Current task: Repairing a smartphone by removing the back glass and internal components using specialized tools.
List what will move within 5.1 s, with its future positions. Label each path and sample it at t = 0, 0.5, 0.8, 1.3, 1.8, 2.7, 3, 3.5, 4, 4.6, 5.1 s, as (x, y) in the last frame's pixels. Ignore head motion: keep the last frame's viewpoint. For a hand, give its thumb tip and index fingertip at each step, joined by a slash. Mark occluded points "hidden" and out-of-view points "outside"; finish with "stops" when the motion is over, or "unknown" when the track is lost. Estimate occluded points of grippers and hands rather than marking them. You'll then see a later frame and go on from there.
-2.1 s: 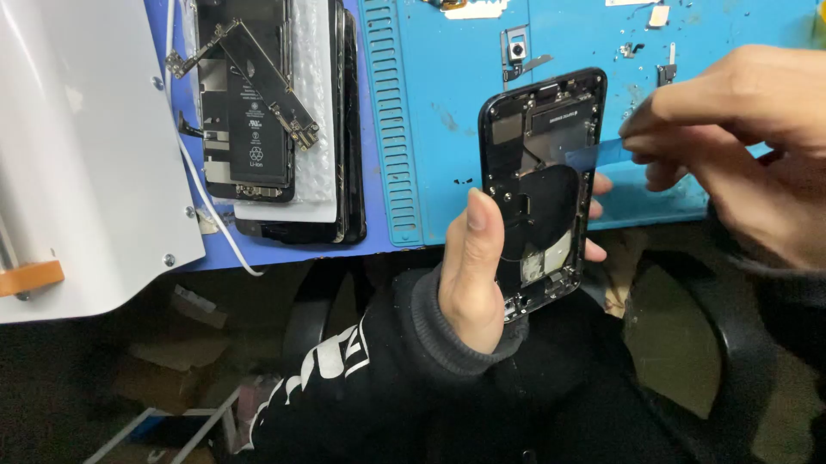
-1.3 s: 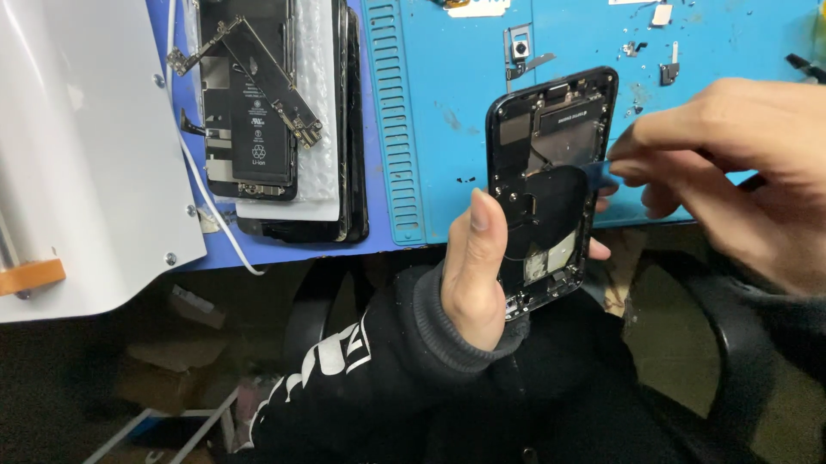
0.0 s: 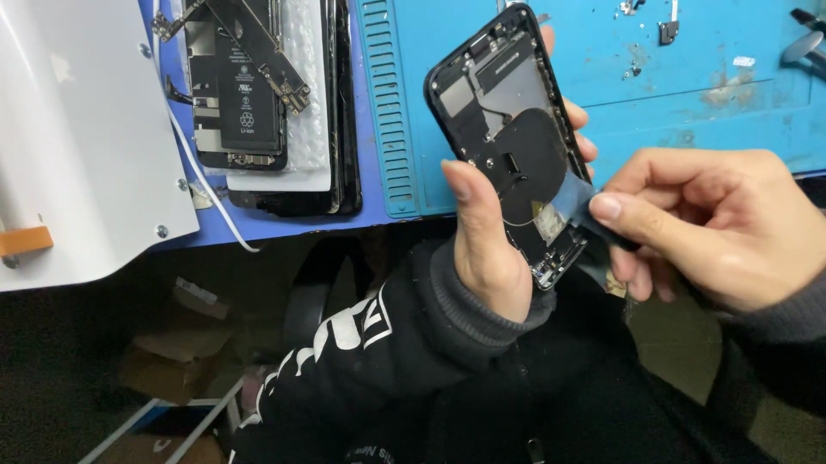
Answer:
black iPhone housing with cracked back glass: (514, 148) (514, 169) (519, 140) (542, 145) (548, 156) (561, 148) (569, 153) (572, 149) (569, 150) (548, 138) (567, 131)
thin blue plastic pry card: (581, 202) (589, 219) (651, 195) (702, 181) (699, 192) (749, 189) (731, 200) (740, 202) (744, 205) (825, 150) (789, 104)
left hand: (440, 174)/(528, 99) (459, 260)/(494, 90) (426, 199)/(544, 89) (440, 217)/(561, 86) (436, 215)/(558, 86) (449, 219)/(581, 94) (462, 235)/(586, 87) (467, 241)/(599, 97) (464, 235)/(600, 98) (434, 116)/(549, 38) (567, 108)/outside
right hand: (607, 205)/(609, 223) (600, 230)/(599, 244) (609, 192)/(619, 173) (612, 178)/(610, 182) (605, 185)/(609, 186) (634, 170)/(636, 168) (624, 178)/(628, 185) (630, 183)/(632, 201) (634, 182)/(635, 197) (771, 162)/(776, 144) unknown

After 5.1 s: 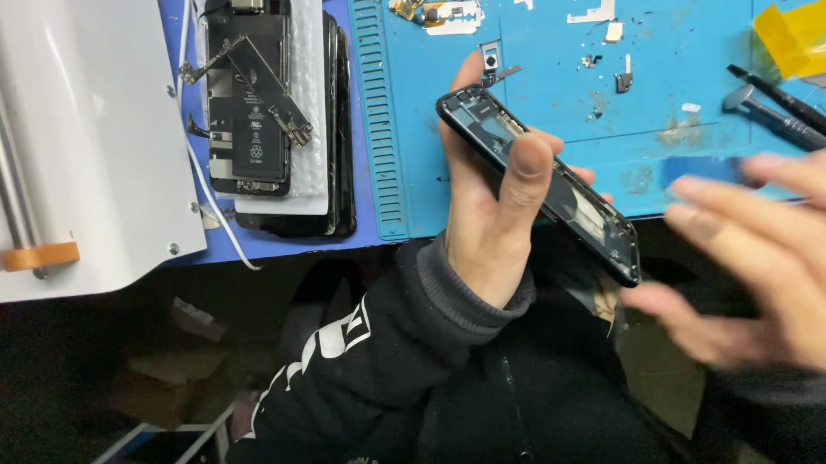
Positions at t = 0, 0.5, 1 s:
black iPhone housing with cracked back glass: (542, 184) (562, 135) (540, 147)
left hand: (537, 170)/(478, 62) (452, 201)/(447, 116) (503, 221)/(434, 95)

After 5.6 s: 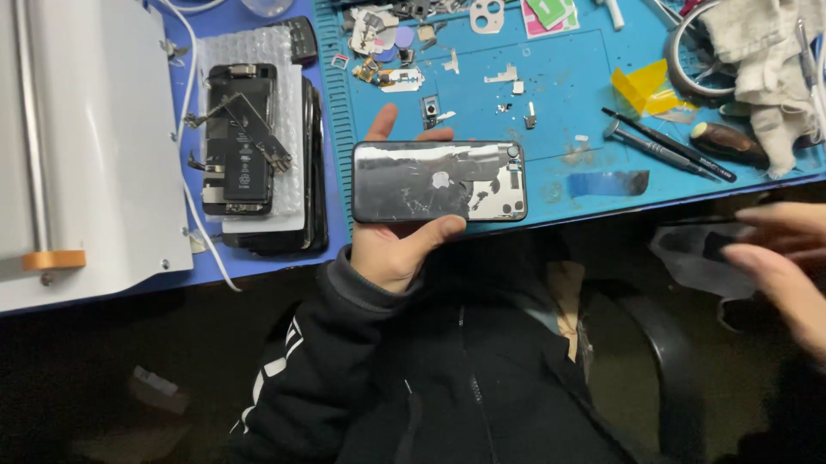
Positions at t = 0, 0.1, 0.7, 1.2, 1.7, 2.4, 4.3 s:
black iPhone housing with cracked back glass: (439, 182) (432, 176) (419, 167) (422, 166) (424, 165) (423, 163) (419, 186)
thin blue plastic pry card: (608, 183) (608, 183) (608, 183) (608, 183) (608, 183) (583, 180) hidden
left hand: (463, 222)/(390, 111) (458, 216)/(383, 111) (447, 207)/(374, 105) (449, 203)/(379, 105) (450, 202)/(380, 102) (449, 201)/(377, 102) (444, 226)/(370, 113)
right hand: (717, 252)/(733, 222) (695, 232)/(709, 199) (660, 158)/(673, 131) (740, 146)/(736, 131) (738, 159)/(755, 141) (593, 186)/(593, 152) outside/(813, 30)

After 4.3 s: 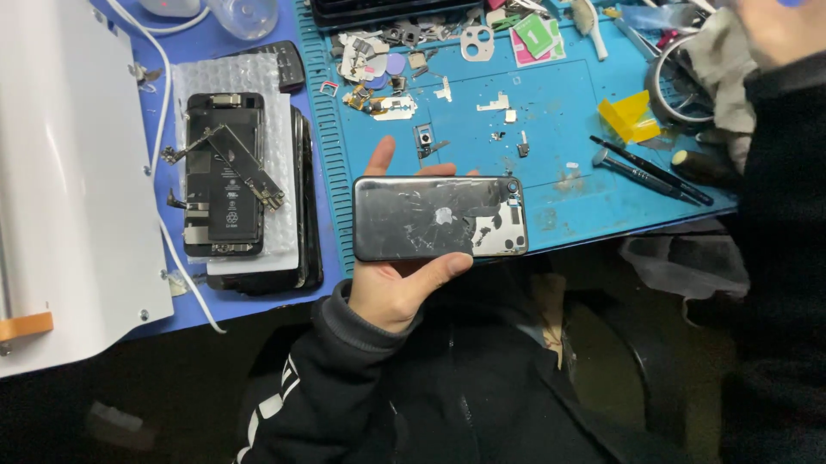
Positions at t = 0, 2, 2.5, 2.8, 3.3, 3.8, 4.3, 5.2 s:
black iPhone housing with cracked back glass: (440, 218) (445, 205) (451, 205) (445, 203) (442, 204) (445, 206) (447, 206) (454, 211)
left hand: (469, 260)/(386, 141) (476, 250)/(396, 135) (489, 252)/(402, 143) (489, 247)/(395, 143) (488, 245)/(400, 144) (495, 250)/(405, 144) (497, 251)/(418, 147) (500, 249)/(451, 167)

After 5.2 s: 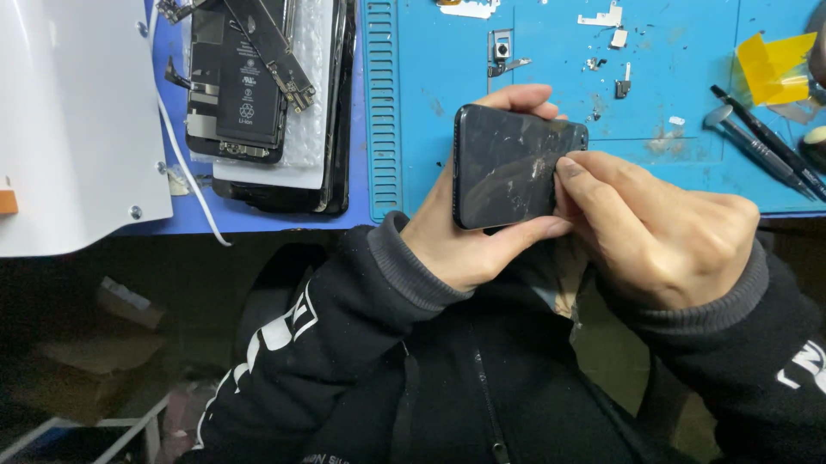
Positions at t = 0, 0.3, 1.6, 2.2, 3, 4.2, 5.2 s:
black iPhone housing with cracked back glass: (520, 168) (516, 162) (525, 168) (519, 164) (464, 174) (521, 189) (520, 187)
black back-glass shard: hidden hidden hidden (647, 147) (622, 161) (647, 140) (647, 140)
left hand: (564, 227)/(533, 108) (564, 227)/(522, 96) (575, 232)/(532, 92) (561, 238)/(525, 101) (506, 245)/(455, 95) (567, 259)/(528, 116) (551, 251)/(532, 142)
right hand: (574, 192)/(571, 161) (596, 186)/(595, 159) (604, 188)/(589, 148) (657, 149)/(665, 129) (640, 165)/(648, 142) (608, 209)/(597, 158) (673, 171)/(671, 156)

